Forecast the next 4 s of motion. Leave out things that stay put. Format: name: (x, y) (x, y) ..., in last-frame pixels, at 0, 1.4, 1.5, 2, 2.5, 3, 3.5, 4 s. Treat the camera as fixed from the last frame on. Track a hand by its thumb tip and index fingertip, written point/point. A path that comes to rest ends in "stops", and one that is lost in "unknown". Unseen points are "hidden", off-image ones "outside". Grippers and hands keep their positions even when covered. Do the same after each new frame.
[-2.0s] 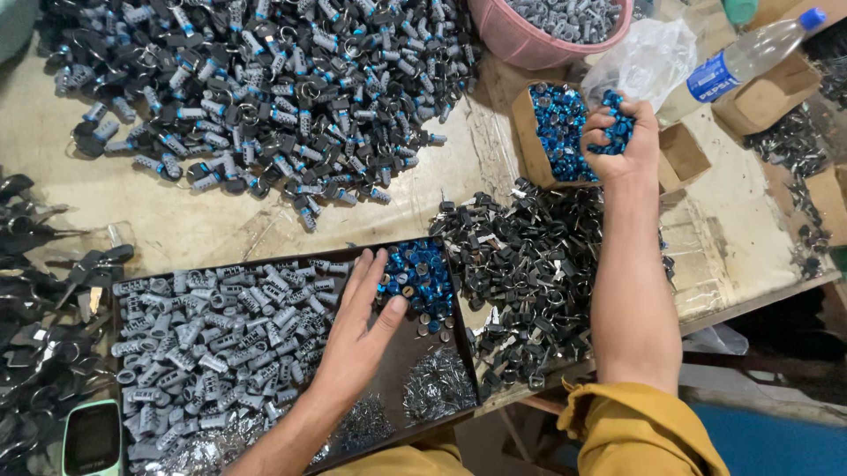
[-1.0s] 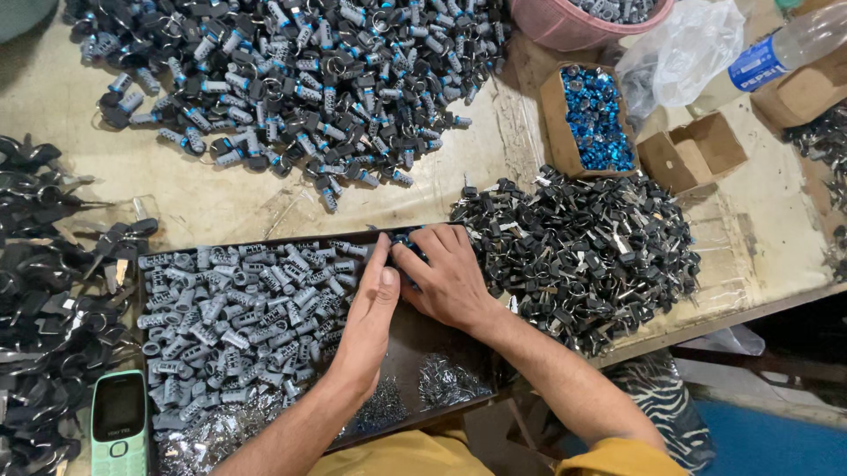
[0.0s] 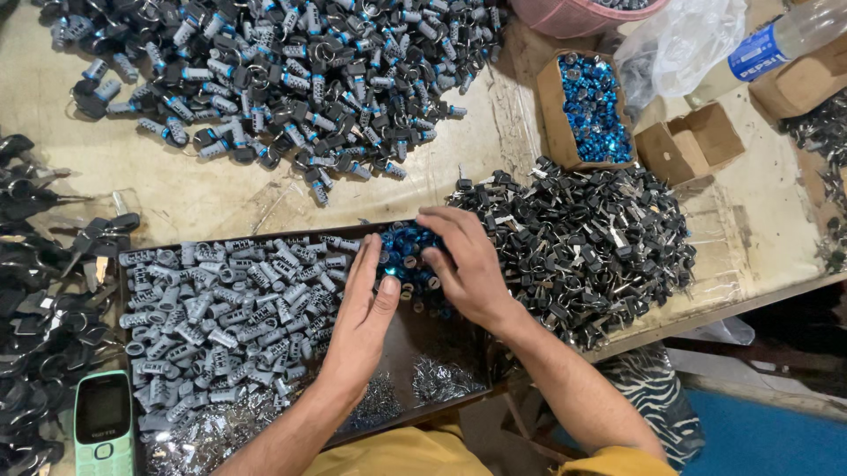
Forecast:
left hand: (390, 281)/(375, 241) (403, 332)/(403, 306) (404, 322)/(407, 298) (253, 359)/(280, 337) (238, 447)/(247, 426) (266, 427)/(267, 417) (290, 446)/(291, 419) (317, 437)/(331, 386)
right hand: (424, 253)/(423, 217) (430, 331)/(434, 323) (427, 327)/(427, 319) (385, 374)/(378, 365) (325, 418)/(312, 413) (333, 407)/(315, 399) (374, 383)/(363, 374) (397, 387)/(389, 380)

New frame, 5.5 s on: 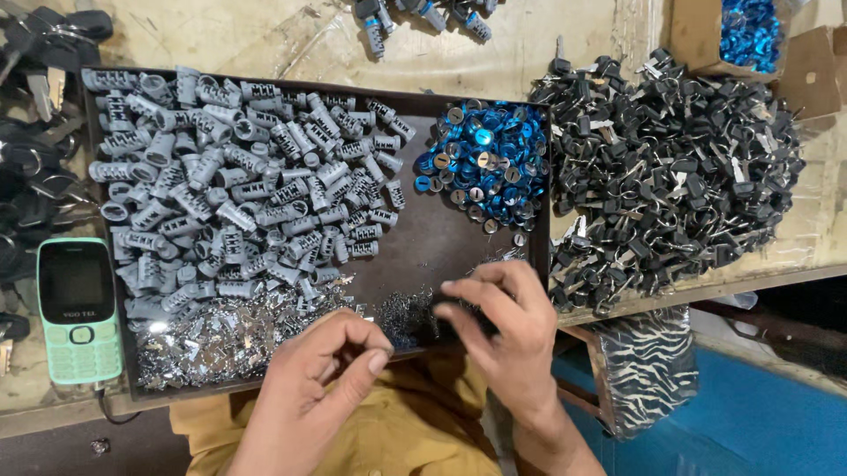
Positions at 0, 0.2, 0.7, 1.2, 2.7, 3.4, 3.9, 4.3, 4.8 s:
small metal pin: hidden hidden hidden hidden hidden hidden (518, 287) (512, 297) (427, 341)
left hand: (380, 358)/(378, 358) (363, 350)/(364, 354) (400, 339)/(397, 343) (405, 345)/(407, 350) (414, 356)/(407, 361) (398, 356)/(392, 360) (400, 355)/(394, 359) (411, 353)/(404, 359) (419, 337)/(417, 344)
right hand: (437, 318)/(451, 292) (445, 286)/(447, 270) (426, 337)/(432, 329) (423, 343)/(434, 335) (494, 312)/(492, 304) (524, 309)/(525, 295) (527, 296)/(526, 283) (522, 307)/(522, 303) (427, 347)/(444, 339)

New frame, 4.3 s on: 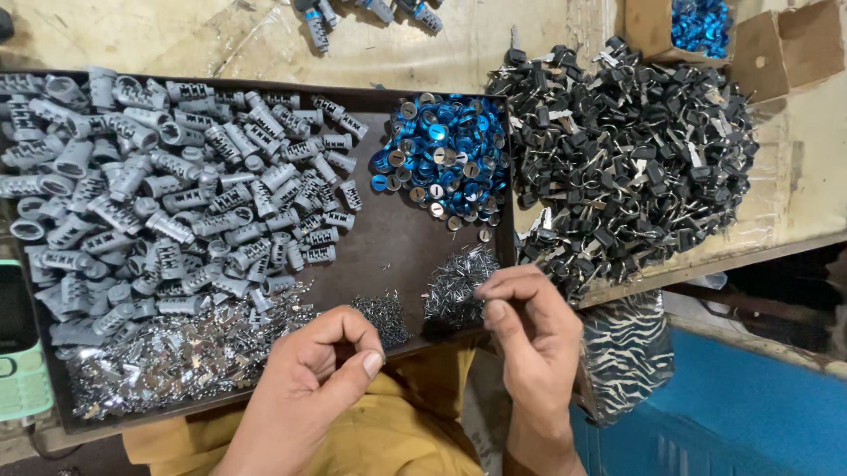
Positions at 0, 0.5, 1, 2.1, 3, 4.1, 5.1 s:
grey lock cylinder: (339, 219) (339, 219) (339, 219) (378, 320) (380, 345) (370, 349) (321, 369)
small metal pin: (478, 294) (391, 344) (387, 345) hidden hidden hidden hidden
left hand: (377, 357)/(371, 364) (382, 341)/(381, 348) (378, 349)/(373, 351) (353, 332)/(346, 341) (364, 353)/(349, 358) (362, 355)/(342, 357) (318, 363)/(307, 355)
right hand: (488, 303)/(489, 299) (391, 351)/(408, 342) (390, 353)/(405, 343) (389, 322)/(393, 292) (391, 343)/(389, 326) (381, 353)/(386, 337) (434, 205)/(423, 193)

